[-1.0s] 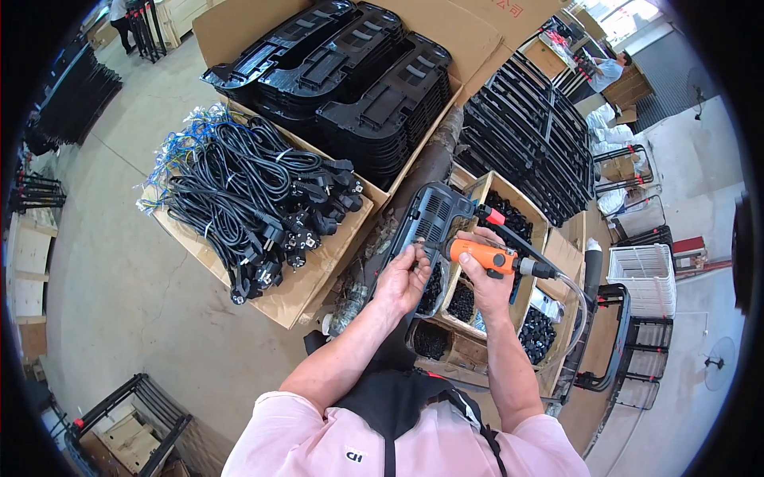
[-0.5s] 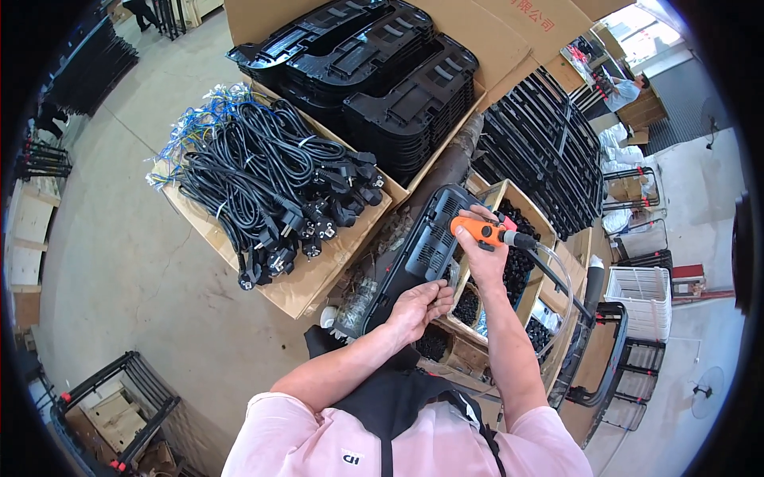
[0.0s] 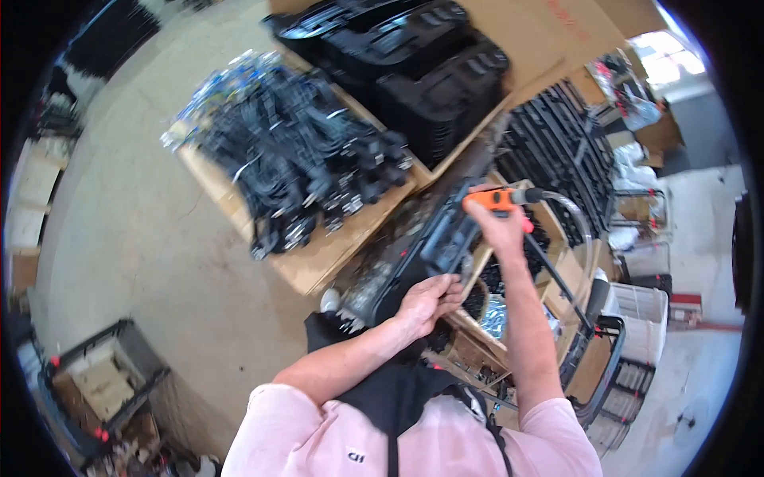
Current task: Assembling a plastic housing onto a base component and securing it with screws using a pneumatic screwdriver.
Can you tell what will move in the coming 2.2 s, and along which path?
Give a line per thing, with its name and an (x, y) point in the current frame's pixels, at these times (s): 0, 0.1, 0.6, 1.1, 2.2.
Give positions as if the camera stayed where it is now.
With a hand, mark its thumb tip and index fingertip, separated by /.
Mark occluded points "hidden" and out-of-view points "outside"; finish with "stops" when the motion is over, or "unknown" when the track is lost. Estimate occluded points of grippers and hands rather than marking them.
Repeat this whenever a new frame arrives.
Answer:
orange pneumatic screwdriver: (493, 200) (498, 196) (514, 261) (506, 317) (500, 264)
left hand: (447, 276)/(458, 278) (450, 273)/(461, 276) (414, 259)/(427, 263) (421, 284)/(433, 286) (399, 318)/(410, 322)
right hand: (472, 204)/(480, 192) (479, 201)/(487, 186) (505, 265)/(508, 236) (488, 322)/(502, 287) (483, 265)/(498, 239)

